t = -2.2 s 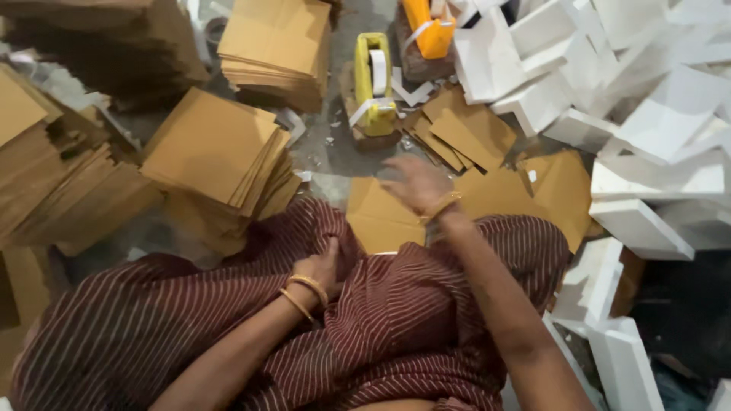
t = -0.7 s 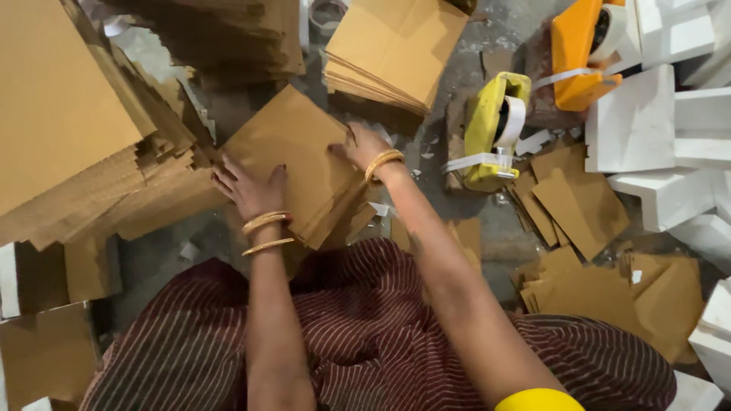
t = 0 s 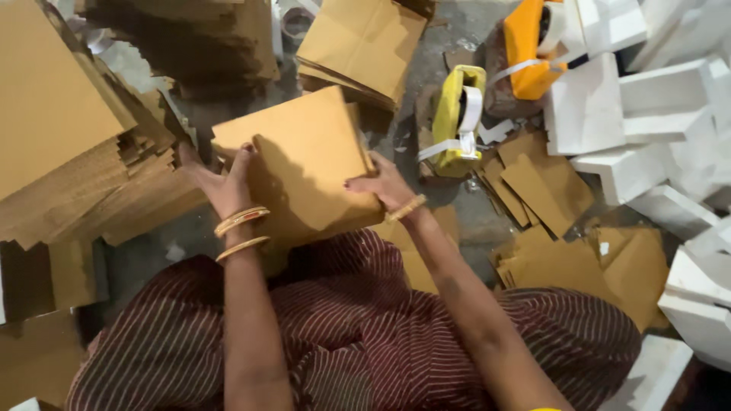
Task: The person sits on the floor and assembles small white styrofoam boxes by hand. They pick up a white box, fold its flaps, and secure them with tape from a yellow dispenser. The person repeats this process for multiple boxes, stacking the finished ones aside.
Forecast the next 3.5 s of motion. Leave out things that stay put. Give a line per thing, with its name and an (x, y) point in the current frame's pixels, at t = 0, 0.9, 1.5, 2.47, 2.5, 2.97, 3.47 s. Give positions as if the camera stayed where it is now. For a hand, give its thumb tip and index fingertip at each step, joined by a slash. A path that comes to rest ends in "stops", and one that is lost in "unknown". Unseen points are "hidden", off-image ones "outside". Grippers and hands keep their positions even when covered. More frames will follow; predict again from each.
stack of brown cardboard sheets: (297, 166) (464, 243) (444, 261) (452, 246) (452, 246) (459, 244) (493, 242)
left hand: (248, 146)/(178, 141) (430, 263)/(417, 221) (418, 273)/(386, 232) (421, 267)/(406, 233) (422, 267)/(406, 232) (427, 265)/(410, 227) (485, 267)/(491, 238)
right hand: (348, 183)/(352, 154) (478, 275)/(487, 253) (467, 271)/(466, 271) (478, 256)/(510, 227) (479, 256)/(510, 227) (551, 254)/(573, 234) outside

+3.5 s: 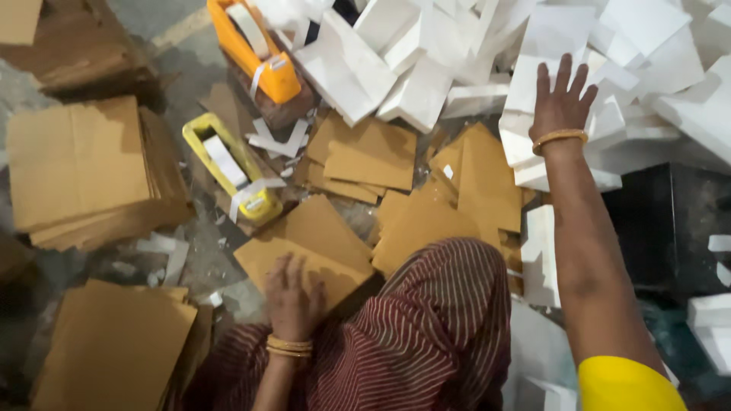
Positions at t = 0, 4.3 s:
left hand: (319, 281)/(298, 256) (360, 230)/(346, 211)
right hand: (540, 119)/(546, 65) outside

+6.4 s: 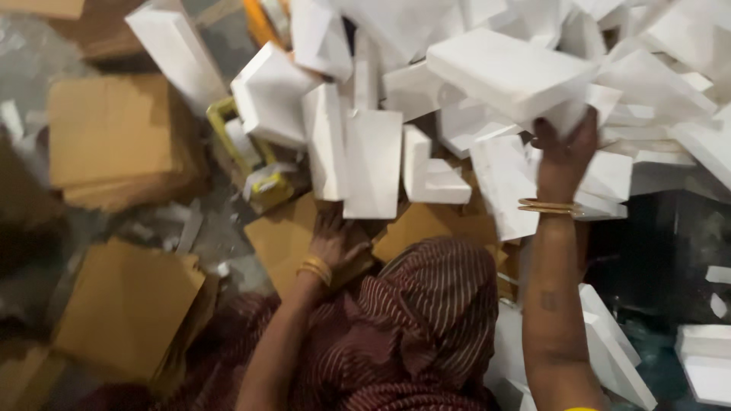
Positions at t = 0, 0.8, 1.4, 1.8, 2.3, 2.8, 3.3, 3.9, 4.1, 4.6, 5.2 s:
white styrofoam corner piece: (514, 75) (323, 172) (309, 257) (316, 261) (305, 273) (296, 264) (293, 261) (288, 264) (286, 264) (284, 259) (283, 258)
white styrofoam corner piece: (354, 154) (354, 154) (354, 154) (354, 154) (354, 154) (354, 154) (354, 154) (353, 127) (355, 124) (320, 186) (320, 186)
white styrofoam corner piece: hidden hidden (394, 152) (394, 152) (394, 152) (394, 152) (394, 152) (424, 134) (446, 134) (387, 150) (387, 150)
white styrofoam corner piece: (432, 171) (432, 171) (432, 171) (432, 171) (432, 171) (432, 171) (432, 171) (432, 171) (503, 181) (423, 210) (423, 210)
left hand: (366, 245)/(350, 214) (257, 265)/(235, 244) (256, 246)/(245, 227) (247, 248)/(240, 240) (271, 284)/(265, 264) (284, 264)/(266, 239) (285, 263)/(269, 241) (283, 263)/(266, 240) (282, 261)/(262, 237) (280, 259)/(261, 237) (280, 255)/(261, 236)
right hand: (536, 120)/(564, 96) (365, 192)/(361, 181) (346, 244)/(353, 238) (352, 248)/(356, 242) (342, 254)/(357, 227) (324, 253)/(328, 205) (345, 239)/(336, 216) (373, 177)/(414, 138) (406, 139)/(453, 100) (373, 193)/(376, 184) (390, 139)/(390, 133)

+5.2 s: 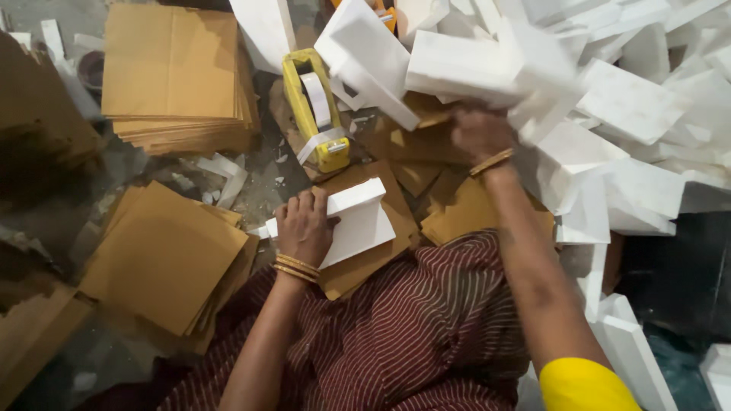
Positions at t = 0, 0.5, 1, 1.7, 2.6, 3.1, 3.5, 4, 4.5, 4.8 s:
white styrofoam corner piece: (339, 221) hidden hidden (342, 209) (343, 203) (345, 198) (331, 199) stops
brown cardboard sheet: (428, 135) (364, 237) (356, 254) (336, 265) (348, 242) (355, 236) (342, 235) (340, 229) stops
left hand: (334, 219)/(322, 196) (330, 215)/(326, 198) (321, 224)/(322, 206) (333, 218)/(334, 187) (329, 220)/(333, 192) (345, 214)/(334, 190) (333, 215)/(321, 194) stops
right hand: (459, 120)/(459, 114) (389, 242)/(393, 241) (372, 226)/(375, 175) (338, 235)/(337, 226) (363, 211)/(356, 175) (369, 210)/(381, 160) (373, 207)/(375, 165) (386, 219)/(389, 185) (373, 148)/(372, 137) (335, 140)/(336, 144)

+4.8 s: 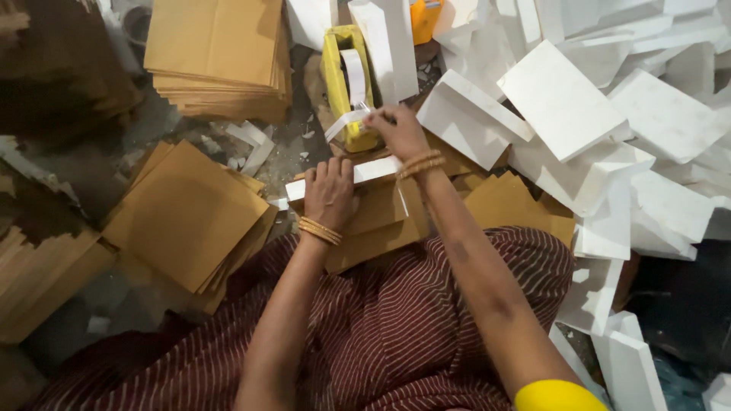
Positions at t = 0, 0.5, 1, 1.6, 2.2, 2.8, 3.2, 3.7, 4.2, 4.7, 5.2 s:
white styrofoam corner piece: (352, 177) (351, 177) (353, 179) (349, 181) (360, 186) (378, 180) (380, 174) (392, 165) (390, 165) (391, 162) (391, 177)
brown cardboard sheet: (363, 207) (362, 209) (364, 210) (362, 210) (368, 218) (376, 216) (381, 208) (388, 200) (388, 200) (387, 199) (387, 210)
left hand: (351, 191)/(347, 170) (355, 193)/(345, 169) (360, 192)/(349, 167) (350, 191)/(348, 167) (359, 200)/(361, 175) (328, 197)/(334, 171) (340, 197)/(342, 167) (345, 183)/(343, 148) (365, 180)/(351, 162) (353, 182)/(347, 146) (353, 193)/(343, 173)
right hand: (367, 121)/(367, 126) (388, 196)/(385, 195) (407, 178)/(404, 162) (376, 154)/(377, 154) (406, 166)/(403, 159) (425, 191)/(413, 162) (364, 108)/(366, 113) (365, 192)/(361, 190) (364, 194)/(359, 194) (360, 143)/(372, 149) (358, 165)/(364, 163)

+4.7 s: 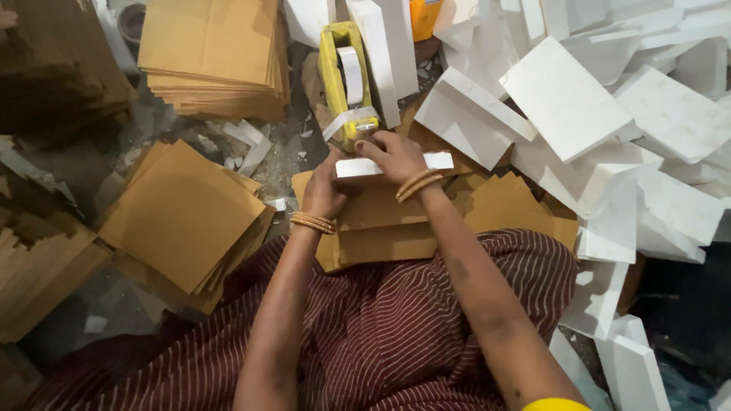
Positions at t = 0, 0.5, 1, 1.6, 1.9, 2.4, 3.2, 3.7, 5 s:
white styrofoam corner piece: (393, 166) (392, 181) (391, 205) (384, 153) (340, 180) (336, 177) (340, 173) (338, 172) (383, 166)
brown cardboard sheet: (388, 202) (388, 214) (389, 228) (390, 189) (352, 210) (353, 207) (357, 205) (357, 202) (385, 203)
left hand: (354, 185)/(349, 149) (354, 196)/(344, 176) (338, 210)/(341, 191) (350, 205)/(340, 172) (332, 188)/(338, 164) (346, 194)/(336, 153) (345, 186)/(346, 162) (342, 179)/(348, 157) (326, 188)/(332, 163)
right hand: (361, 146)/(374, 151) (359, 168)/(366, 165) (365, 180)/(374, 161) (402, 204)/(404, 189) (407, 204)/(430, 166) (364, 114)/(364, 119) (390, 177)/(397, 168) (367, 140)/(364, 146) (440, 147)/(424, 129)

